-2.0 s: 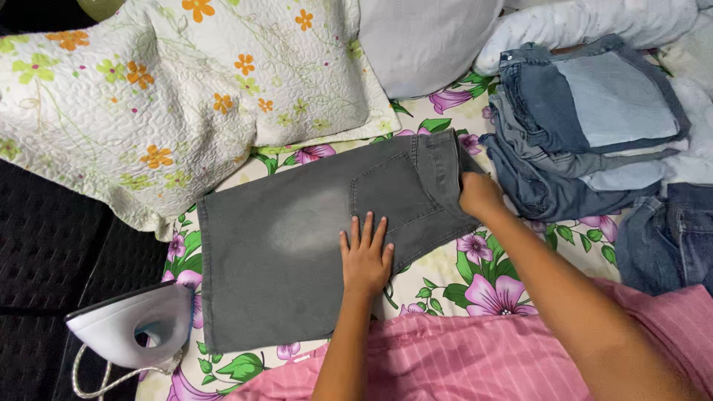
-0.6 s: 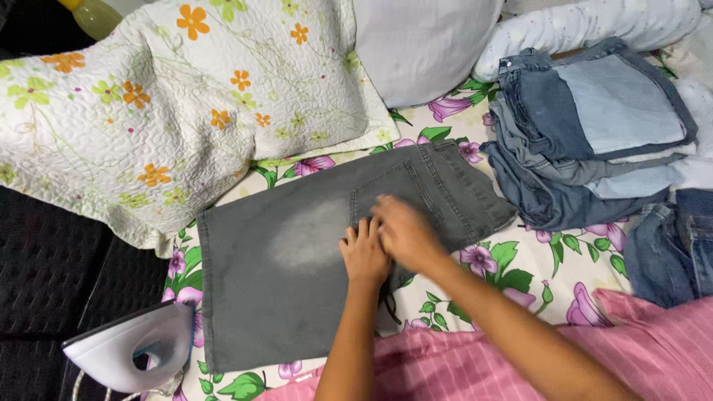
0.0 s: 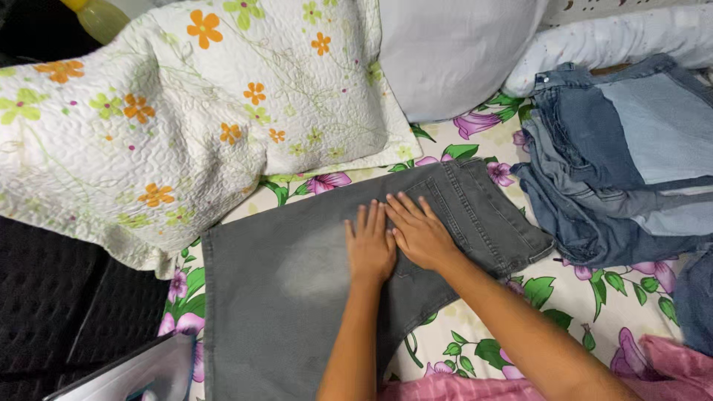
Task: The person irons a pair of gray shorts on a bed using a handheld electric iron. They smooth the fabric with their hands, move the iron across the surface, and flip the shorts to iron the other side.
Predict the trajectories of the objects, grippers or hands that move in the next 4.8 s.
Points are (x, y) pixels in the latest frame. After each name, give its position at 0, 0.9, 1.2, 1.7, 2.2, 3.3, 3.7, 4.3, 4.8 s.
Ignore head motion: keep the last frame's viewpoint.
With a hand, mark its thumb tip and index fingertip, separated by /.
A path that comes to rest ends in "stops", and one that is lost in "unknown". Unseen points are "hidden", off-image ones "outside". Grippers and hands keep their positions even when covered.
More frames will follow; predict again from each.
gray denim shorts: (351, 273) (351, 273) (351, 273) (356, 255) (354, 250) (362, 260) stops
left hand: (394, 225)/(383, 197) (286, 225)/(265, 206) (271, 226)/(253, 203) (294, 208)/(290, 197) (289, 210)/(287, 202) (302, 219)/(293, 202) (254, 233)/(230, 218) (255, 235)/(227, 220) outside
right hand: (392, 228)/(387, 201) (412, 182)/(414, 155) (413, 182)/(416, 157) (325, 197)/(314, 174) (315, 202)/(313, 196) (294, 235)/(293, 201) (294, 234)/(296, 202) (287, 346)/(273, 308) outside/(203, 392)

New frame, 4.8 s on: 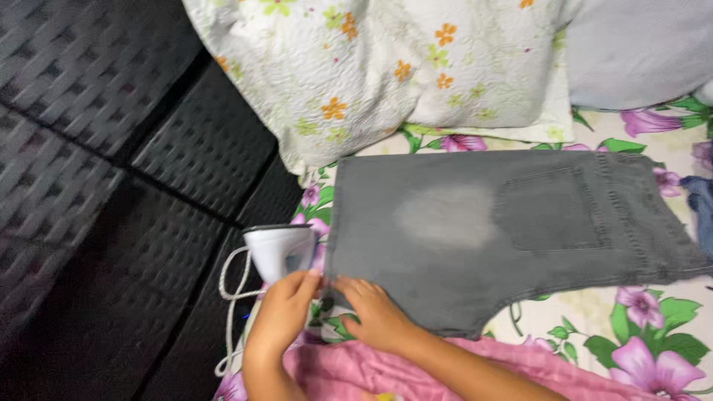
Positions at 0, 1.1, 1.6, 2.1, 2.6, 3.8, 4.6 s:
white and blue electric iron: (281, 254) (407, 270) (392, 240) (418, 259) (390, 230) (394, 271) (389, 283)
left hand: (315, 275)/(320, 286) (281, 297)/(271, 247) (312, 269)/(252, 254) (301, 264)/(232, 262) (293, 260)/(224, 262) (310, 274)/(269, 255) (315, 300)/(314, 308)
right hand: (342, 322)/(336, 284) (374, 251)/(382, 258) (360, 212)/(369, 224) (385, 238)/(397, 250) (353, 204)/(365, 214) (368, 267)/(372, 263) (366, 288)/(366, 280)

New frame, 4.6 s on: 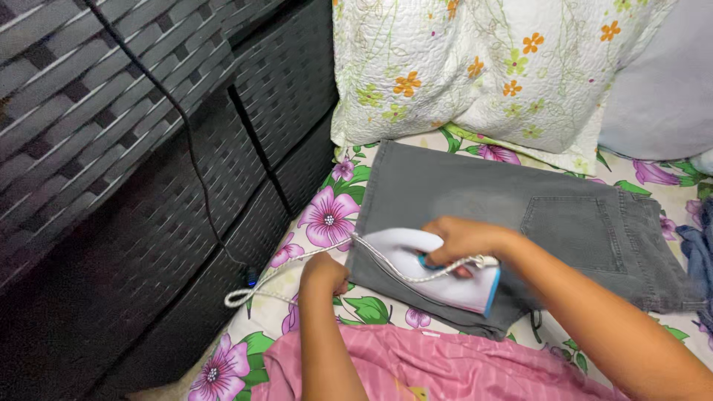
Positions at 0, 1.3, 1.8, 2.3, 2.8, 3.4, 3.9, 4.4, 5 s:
white and blue electric iron: (432, 268) (432, 278) (413, 257) (411, 212) (425, 226) (418, 217) (421, 209) (423, 226) (426, 229)
left hand: (344, 275)/(342, 282) (327, 236)/(282, 219) (347, 242)/(295, 214) (360, 237)/(299, 204) (370, 229)/(357, 193) (366, 227)/(362, 220) (366, 223)/(365, 216) (360, 223)/(360, 214) (358, 231)/(360, 222)
right hand: (431, 265)/(425, 258) (431, 280)/(417, 262) (403, 240)/(407, 237) (400, 185)/(409, 194) (411, 204)/(416, 210) (407, 189)/(411, 197) (410, 182)/(412, 188) (414, 196)/(416, 201) (417, 201)/(418, 204)

